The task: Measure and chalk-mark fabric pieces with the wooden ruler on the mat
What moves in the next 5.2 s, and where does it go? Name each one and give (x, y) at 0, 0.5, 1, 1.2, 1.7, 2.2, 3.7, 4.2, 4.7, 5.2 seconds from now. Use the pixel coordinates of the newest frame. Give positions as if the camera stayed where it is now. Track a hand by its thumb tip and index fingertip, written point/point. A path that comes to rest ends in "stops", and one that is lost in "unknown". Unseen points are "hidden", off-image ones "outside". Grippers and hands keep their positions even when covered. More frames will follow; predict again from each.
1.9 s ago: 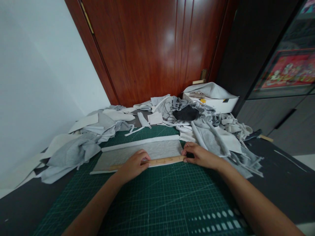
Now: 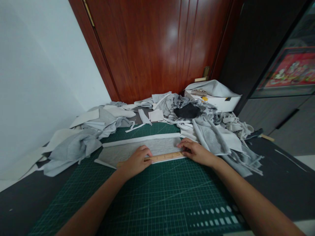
left hand: (150, 161)/(152, 160) (151, 162)/(152, 160) (151, 162)/(152, 160) (152, 163)/(152, 160) (152, 163)/(153, 160) (151, 161)/(152, 161) (154, 162)/(155, 164) (163, 174)/(163, 162) (165, 176)/(165, 165) (165, 176)/(164, 164)
right hand: (184, 153)/(177, 148) (183, 158)/(177, 152) (185, 159)/(179, 153) (185, 161)/(179, 154) (186, 159)/(180, 154) (186, 158)/(181, 154) (187, 159)/(180, 153) (182, 153)/(179, 152) (158, 154)/(157, 154) (157, 156)/(155, 157)

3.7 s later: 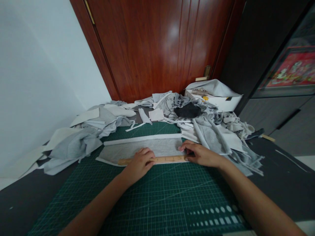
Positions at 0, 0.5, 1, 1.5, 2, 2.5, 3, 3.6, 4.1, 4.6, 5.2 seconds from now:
pink tailor's chalk: hidden hidden (158, 152) (156, 155) (181, 153) (184, 133) (190, 133) (186, 137) (195, 129) (188, 129) (180, 130)
left hand: (154, 161)/(155, 163) (163, 174)/(163, 161) (165, 175)/(165, 164) (165, 176)/(164, 163) (165, 175)/(165, 163) (164, 175)/(164, 163) (164, 174)/(165, 163) (163, 175)/(165, 163) (163, 175)/(165, 163) (163, 175)/(164, 163) (141, 151)/(146, 150)
right hand: (187, 159)/(180, 152) (182, 153)/(179, 151) (158, 153)/(158, 153) (158, 155)/(155, 156) (182, 154)/(181, 156) (185, 136)/(184, 136) (190, 133)/(190, 134) (185, 136)/(186, 136) (194, 128)/(193, 129) (191, 135)/(189, 133) (172, 163)/(168, 158)

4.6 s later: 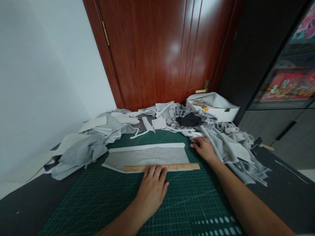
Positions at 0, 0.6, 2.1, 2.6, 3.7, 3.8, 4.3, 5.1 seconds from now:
wooden ruler: (161, 168) (160, 167) (171, 172) (168, 175) (167, 175) (167, 175) (167, 175) (167, 169)
gray fabric panel with curled white edges: (148, 157) (149, 157) (150, 177) (146, 172) stops
pink tailor's chalk: (190, 138) (183, 138) stops
left hand: (168, 182)/(169, 171) (147, 158)/(151, 157) (155, 150)/(159, 145) (144, 143)/(148, 143) (143, 146)/(146, 145) stops
right hand: (193, 144)/(192, 142) (176, 170)/(172, 166) (182, 156)/(177, 155) (180, 159)/(176, 158) (177, 165)/(177, 158) stops

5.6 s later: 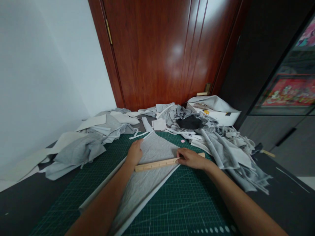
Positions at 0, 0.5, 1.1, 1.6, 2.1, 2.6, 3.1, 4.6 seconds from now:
wooden ruler: (170, 162) (172, 152) (169, 151) (171, 156) (173, 161) (174, 163) (165, 186) (158, 181)
gray fabric panel with curled white edges: (143, 177) (142, 176) (142, 176) (142, 176) (142, 176) (139, 175) (136, 174) (134, 163)
left hand: (138, 149)/(145, 140) (135, 148)/(140, 140) (140, 147)/(146, 142) (150, 149)/(153, 143) (150, 150)/(154, 144) (149, 150)/(154, 145) (152, 150)/(157, 149) (154, 148)/(160, 143)
right hand: (178, 162)/(178, 160) (174, 151)/(174, 150) (168, 150)/(170, 150) (168, 153)/(169, 154) (177, 161)/(179, 163) (183, 162)/(180, 164) (175, 188)/(171, 189) (162, 182)/(155, 175)

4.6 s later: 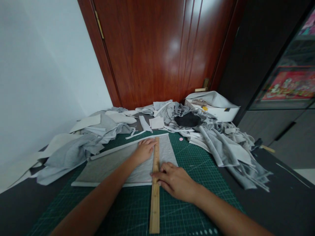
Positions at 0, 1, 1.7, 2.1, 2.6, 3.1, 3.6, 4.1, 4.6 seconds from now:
wooden ruler: (156, 182) (157, 182) (158, 182) (159, 182) (159, 182) (158, 182) (160, 182) (160, 181) (162, 181)
left hand: (151, 147)/(157, 142) (152, 148)/(158, 142) (152, 149)/(159, 142) (153, 149)/(159, 142) (152, 149)/(159, 142) (152, 149)/(158, 141) (152, 151)/(156, 142) (153, 186)/(156, 185) (153, 191)/(162, 196)
right hand: (159, 183)/(152, 177) (159, 182)/(153, 176) (166, 179)/(158, 174) (167, 182)/(162, 183) (167, 184)/(161, 184) (160, 163)/(156, 163) (155, 151)/(154, 144) (157, 150)/(155, 144) (158, 149)/(155, 143)

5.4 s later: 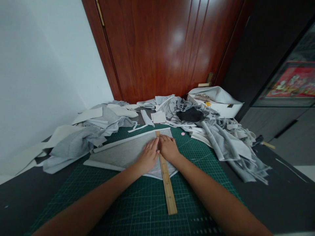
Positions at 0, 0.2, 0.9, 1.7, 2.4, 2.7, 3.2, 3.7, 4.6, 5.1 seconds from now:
pink tailor's chalk: (183, 134) (183, 134) (183, 134) hidden hidden (167, 133) (161, 131) stops
left hand: (158, 151)/(160, 140) (159, 154)/(161, 141) (161, 154)/(163, 145) (162, 154)/(163, 145) (161, 154)/(163, 145) (161, 154)/(163, 145) (162, 153)/(163, 146) (166, 157)/(162, 145) (165, 157)/(163, 145) (161, 153)/(162, 144)
right hand: (159, 144)/(158, 138) (160, 143)/(159, 139) (173, 177)/(169, 179) (183, 141)/(178, 138) (181, 136)/(180, 136) (167, 133)/(166, 133) (161, 131)/(161, 132) stops

